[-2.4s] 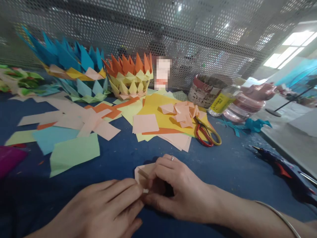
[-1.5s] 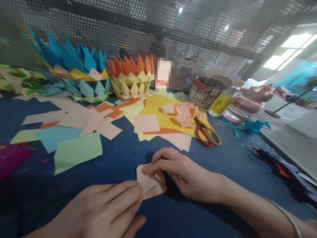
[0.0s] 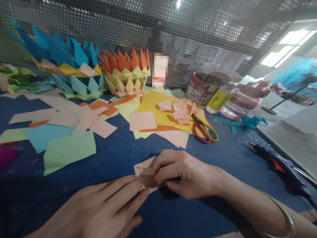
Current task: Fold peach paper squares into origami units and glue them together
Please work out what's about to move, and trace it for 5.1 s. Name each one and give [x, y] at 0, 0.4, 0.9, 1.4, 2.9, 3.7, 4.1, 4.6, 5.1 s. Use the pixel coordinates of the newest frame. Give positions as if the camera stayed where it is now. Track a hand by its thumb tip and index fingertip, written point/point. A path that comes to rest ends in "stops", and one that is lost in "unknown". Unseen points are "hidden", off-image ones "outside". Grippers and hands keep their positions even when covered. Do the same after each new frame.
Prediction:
peach paper origami unit: [147, 174] [147, 173] [150, 176] [150, 169] [150, 168] [153, 171] [151, 165] stops
left hand: [139, 208]/[151, 191] [141, 209]/[151, 192] [139, 209]/[148, 193] [132, 200]/[148, 185] [138, 209]/[152, 186] [140, 209]/[148, 187] [138, 202]/[151, 183] [135, 200]/[149, 184] [140, 207]/[153, 181]
right hand: [163, 176]/[158, 195] [166, 183]/[158, 197] [165, 170]/[148, 175] [159, 170]/[158, 180] [166, 180]/[158, 194] [169, 162]/[149, 165] [162, 166]/[160, 174] [157, 172]/[152, 180] [163, 172]/[156, 186]

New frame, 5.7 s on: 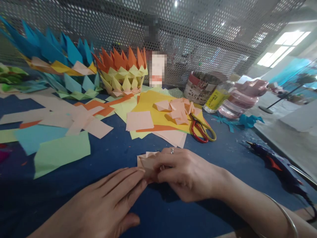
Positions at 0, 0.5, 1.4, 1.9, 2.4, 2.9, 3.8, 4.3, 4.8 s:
peach paper origami unit: [148, 166] [150, 167] [150, 169] [151, 169] [144, 176] [144, 175] [137, 187] [143, 178] [143, 182]
left hand: [135, 210]/[147, 183] [136, 214]/[146, 185] [127, 173]/[139, 155] [130, 172]/[138, 155] [132, 170]/[137, 160] [132, 172]/[137, 160] [128, 175]/[129, 180] [126, 184]/[138, 178] [131, 185]/[142, 189]
right hand: [163, 176]/[151, 187] [167, 174]/[160, 186] [152, 162]/[166, 159] [159, 159]/[163, 158] [153, 160]/[155, 156] [155, 155]/[160, 160] [134, 208]/[142, 180] [153, 183]/[153, 189] [148, 181]/[152, 186]

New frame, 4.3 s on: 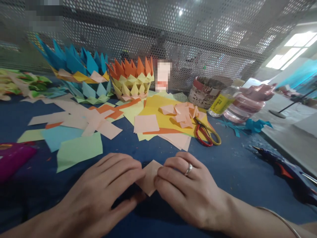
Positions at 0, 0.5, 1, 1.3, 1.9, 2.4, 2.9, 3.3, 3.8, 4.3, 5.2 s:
left hand: [134, 182]/[145, 177] [139, 183]/[148, 187] [137, 178]/[139, 192] [139, 177]/[140, 188] [143, 172]/[131, 186] [141, 171]/[126, 188] [136, 169]/[129, 180] [123, 182]/[155, 176] [137, 177]/[146, 184] [141, 172]/[149, 166] [142, 171]/[152, 167]
right hand: [160, 181]/[158, 188] [155, 180]/[157, 186] [154, 181]/[161, 190] [151, 184]/[161, 186] [153, 180]/[165, 182] [157, 177]/[166, 183] [160, 175]/[165, 177] [158, 177]/[162, 176] [157, 178]/[157, 170] [156, 180]/[157, 173] [159, 173]/[157, 177]

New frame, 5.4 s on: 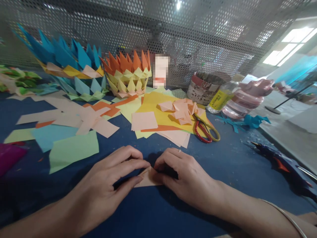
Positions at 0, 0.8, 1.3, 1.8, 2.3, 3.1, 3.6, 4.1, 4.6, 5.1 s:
left hand: [141, 168]/[151, 166] [138, 169]/[150, 169] [137, 170]/[149, 158] [136, 170]/[148, 160] [141, 169]/[148, 175] [134, 175]/[145, 187] [130, 193]/[148, 180] [122, 202]/[148, 192] [126, 196]/[147, 187] [124, 196]/[146, 186]
right hand: [155, 171]/[157, 174] [156, 172]/[154, 173] [161, 170]/[148, 167] [162, 172]/[146, 170] [160, 171]/[151, 175] [158, 173]/[152, 184] [157, 178]/[156, 188] [158, 185]/[154, 187] [162, 183]/[161, 196] [171, 164]/[163, 174]

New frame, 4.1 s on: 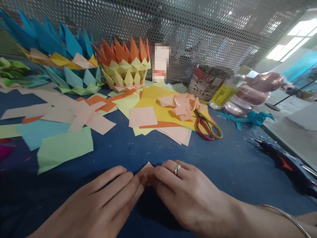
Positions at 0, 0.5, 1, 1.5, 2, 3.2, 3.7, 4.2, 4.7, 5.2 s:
peach paper origami unit: [148, 175] [148, 175] [150, 176] [144, 179] [176, 128] hidden hidden hidden hidden hidden
small stack of peach paper squares: [143, 117] [143, 117] [143, 117] [143, 117] [143, 117] [145, 116] [138, 125] [132, 135] [150, 130] [163, 146]
left hand: [119, 204]/[147, 193] [123, 198]/[146, 188] [121, 198]/[144, 187] [112, 163]/[137, 166] [115, 161]/[135, 163] [119, 162]/[139, 168] [117, 157]/[136, 163] [111, 148]/[128, 152] [114, 149]/[130, 154] [115, 150]/[130, 155]
right hand: [157, 186]/[154, 188] [162, 185]/[161, 197] [172, 164]/[163, 174] [149, 182]/[158, 175] [178, 125]/[180, 125] [143, 113]/[144, 106] [149, 113]/[150, 107] [138, 128]/[142, 121] [154, 119]/[154, 113] [161, 134]/[155, 127]

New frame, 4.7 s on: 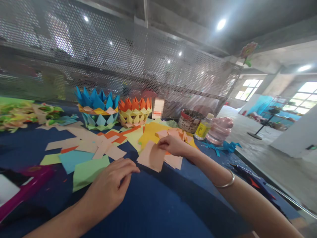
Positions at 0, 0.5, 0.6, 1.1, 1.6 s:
small stack of peach paper squares: [152, 156] [161, 166] [160, 166] [162, 167] [161, 160]
right hand: [154, 148]/[153, 144] [159, 159]/[155, 154] [164, 169]/[157, 163] [165, 175]/[164, 179] [163, 168]/[157, 171]

